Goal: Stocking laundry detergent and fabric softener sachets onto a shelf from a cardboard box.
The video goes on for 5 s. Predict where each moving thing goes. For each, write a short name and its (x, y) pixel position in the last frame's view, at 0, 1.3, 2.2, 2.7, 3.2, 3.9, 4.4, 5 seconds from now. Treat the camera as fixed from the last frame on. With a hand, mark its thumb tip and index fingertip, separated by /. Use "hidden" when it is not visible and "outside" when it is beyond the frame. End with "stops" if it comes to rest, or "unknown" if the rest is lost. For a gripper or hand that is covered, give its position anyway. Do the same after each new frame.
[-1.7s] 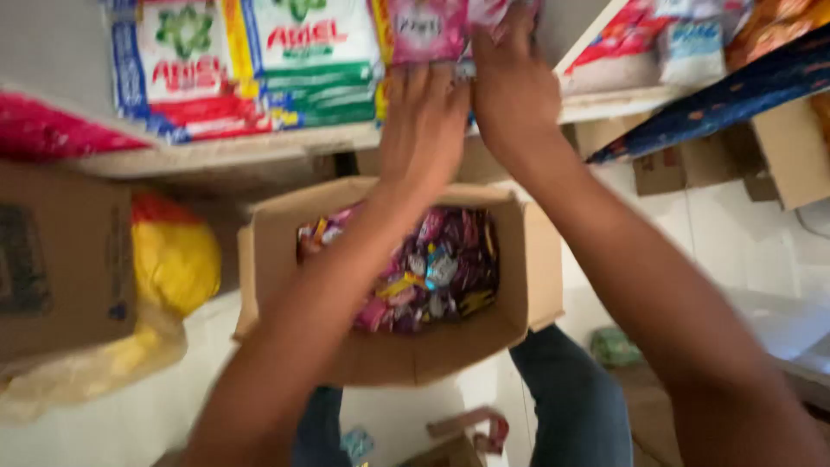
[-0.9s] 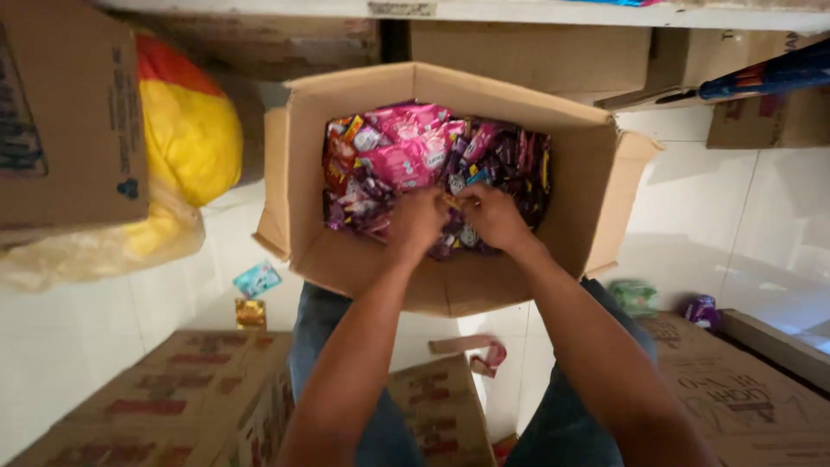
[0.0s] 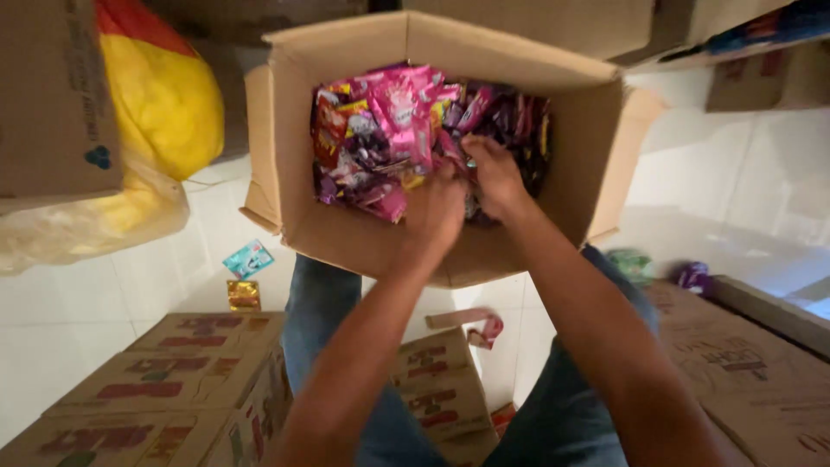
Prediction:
pink Downy sachet: (449, 153) (505, 87) outside outside hidden hidden hidden hidden
pink Downy sachet: (403, 110) (403, 110) (403, 110) (403, 110) (403, 110) (403, 110) (385, 106) (433, 170)
left hand: (456, 191)/(456, 193) (423, 120)/(422, 106) outside outside (528, 71)/(523, 51) (409, 159)/(406, 160) (408, 164)/(409, 153) (434, 133)/(454, 146)
right hand: (468, 142)/(463, 141) (575, 93)/(574, 91) outside outside (576, 106)/(575, 88) (474, 173)/(470, 171) (411, 116)/(414, 99) (469, 207)/(456, 212)

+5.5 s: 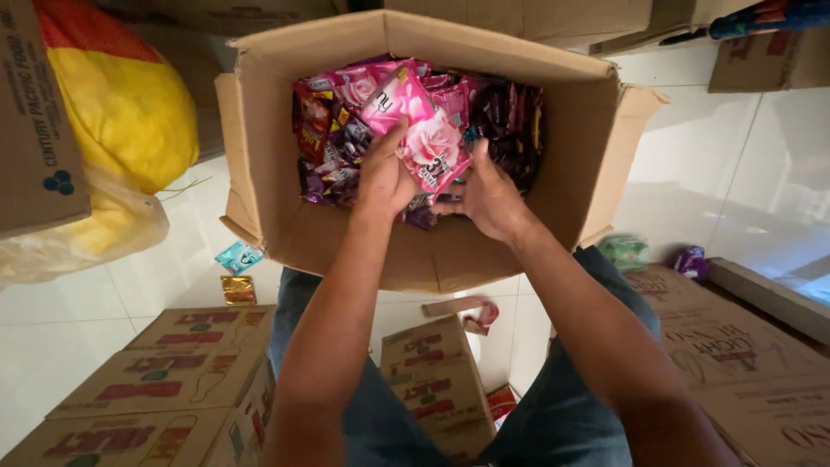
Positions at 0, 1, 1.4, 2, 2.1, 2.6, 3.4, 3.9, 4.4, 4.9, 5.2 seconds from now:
pink Downy sachet: (418, 130) (482, 84) outside outside outside hidden hidden hidden hidden hidden hidden
pink Downy sachet: hidden hidden hidden hidden hidden hidden hidden hidden hidden (404, 136) (391, 105)
pink Downy sachet: hidden hidden hidden hidden hidden (428, 125) (428, 125) (428, 125) (418, 133) (411, 207) (426, 191)
left hand: (403, 123)/(418, 115) (386, 115)/(377, 105) outside outside outside (464, 163)/(450, 159) (412, 164)/(412, 165) (363, 142)/(360, 140) (355, 144)/(353, 140) (350, 136)/(346, 132) (346, 134)/(343, 130)
right hand: (487, 146)/(439, 150) (567, 103)/(570, 108) outside outside outside (549, 168)/(544, 168) (490, 203)/(481, 187) (481, 229)/(480, 219) (433, 153)/(434, 115) (428, 188)/(425, 169) (399, 125)/(408, 102)

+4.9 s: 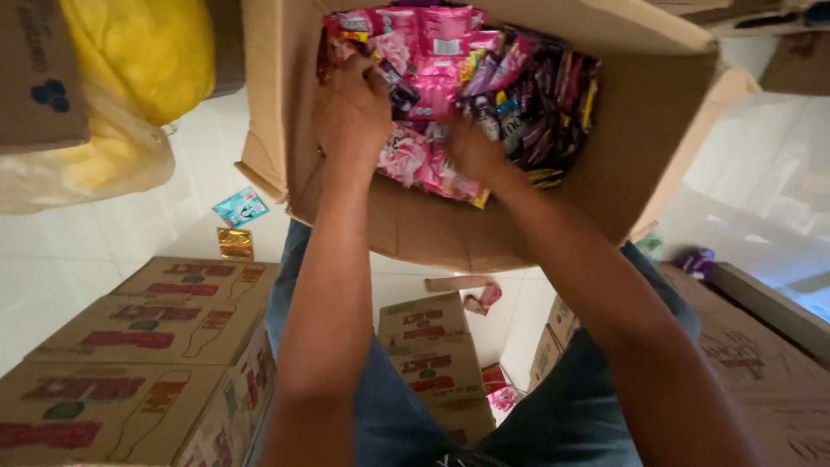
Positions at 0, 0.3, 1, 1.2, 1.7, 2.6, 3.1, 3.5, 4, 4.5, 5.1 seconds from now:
pink Downy sachet: (438, 78) (428, 38) (473, 144) (523, 166) (573, 135) (520, 114) (546, 50) (580, 43) (646, 24) hidden outside
pink Downy sachet: (431, 165) (454, 150) stops
left hand: (375, 70)/(370, 65) (371, 66)/(368, 62) (423, 86)/(409, 113) (453, 92)/(469, 133) (461, 90)/(475, 81) (479, 80)/(473, 75) (435, 46)/(440, 19) (454, 66)/(434, 24) (488, 50)/(474, 14) unknown
right hand: (450, 145)/(449, 124) (428, 67)/(443, 40) (524, 164)/(517, 146) (532, 170)/(542, 161) (639, 151)/(645, 135) (549, 124)/(524, 113) (611, 89)/(605, 86) (667, 61)/(666, 59) (749, 54)/(737, 61) unknown

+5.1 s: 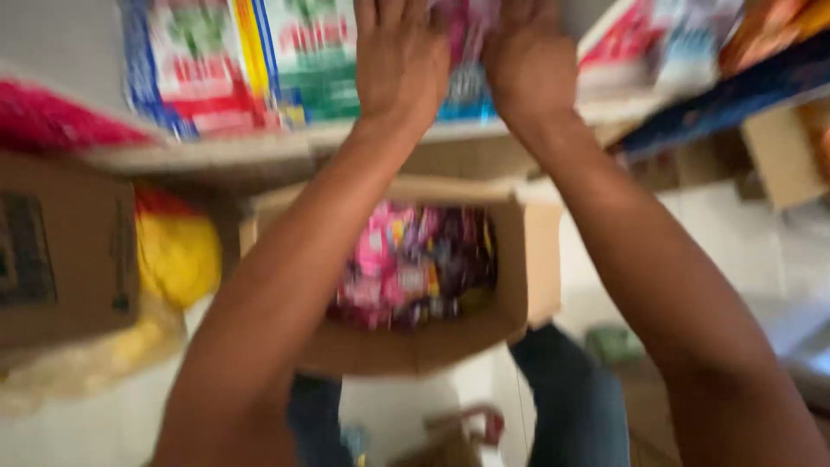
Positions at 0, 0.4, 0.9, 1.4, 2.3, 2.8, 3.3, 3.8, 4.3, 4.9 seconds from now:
pink Downy sachet: (396, 285) (396, 285) (398, 282) (434, 300) (414, 248) (422, 223) (494, 10) outside outside outside
left hand: (433, 45)/(425, 26) (401, 277)/(398, 272) (405, 303)/(404, 301) (433, 289)/(431, 267) (372, 267)/(376, 251) (358, 245)/(353, 243) (430, 22)/outside (418, 20)/outside (413, 252)/(404, 247) (418, 321)/(418, 323)
right hand: (506, 37)/(513, 7) (462, 289)/(463, 285) (428, 289)/(422, 279) (446, 286)/(437, 275) (470, 235)/(477, 235) (488, 219)/(503, 222) (567, 21)/outside (519, 4)/outside (448, 269)/(449, 256) (436, 306)/(436, 303)

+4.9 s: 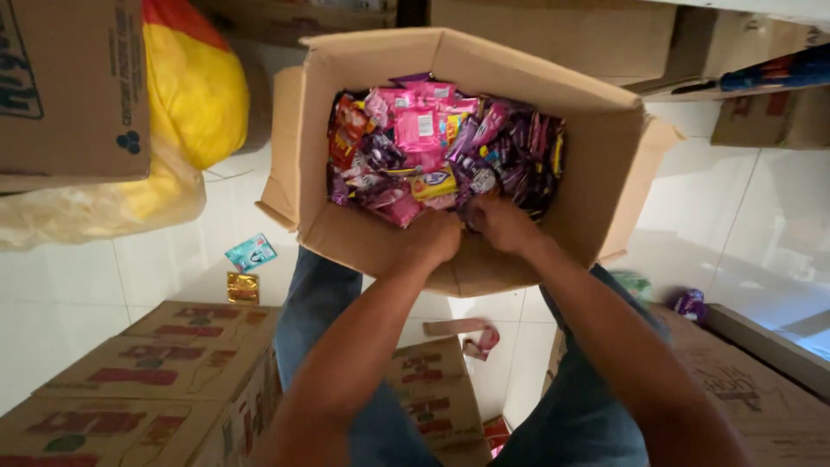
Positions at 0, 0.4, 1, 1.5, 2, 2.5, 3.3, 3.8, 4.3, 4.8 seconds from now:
small folded pink sachet: (418, 128) (411, 152) (469, 195) (467, 183) stops
blue Downy sachet: hidden hidden (412, 145) (417, 146) (493, 169) (502, 153) outside outside outside outside
left hand: (452, 233)/(450, 235) (411, 190)/(410, 192) (412, 169)/(414, 177) (433, 194)/(426, 193) (463, 176)/(464, 182) (441, 163)/(444, 153) outside outside (532, 107)/(523, 88) (389, 175)/(385, 164)
right hand: (472, 220)/(472, 217) (414, 169)/(419, 153) (494, 217)/(487, 181) (441, 158)/(438, 141) (478, 197)/(472, 190) (537, 154)/(536, 150) (741, 43)/outside outside (601, 125)/(623, 81) (479, 221)/(479, 221)

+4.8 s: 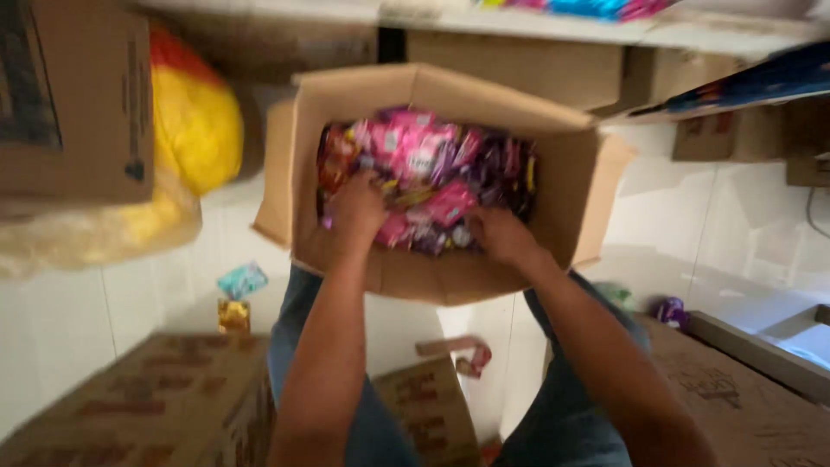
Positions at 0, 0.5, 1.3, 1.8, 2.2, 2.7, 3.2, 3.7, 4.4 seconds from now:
pink Downy sachet: (423, 152) (421, 127) (481, 202) (503, 145) (503, 140) outside outside outside hidden
left hand: (380, 190)/(376, 179) (391, 174)/(389, 174) (469, 200)/(472, 182) (431, 152)/(429, 153) (420, 146)/(416, 142) outside outside outside (396, 177)/(390, 171)
right hand: (470, 230)/(471, 230) (405, 179)/(415, 145) (516, 180)/(504, 180) (555, 152)/(546, 148) (569, 156)/(575, 135) (727, 16)/outside outside outside (510, 218)/(506, 211)

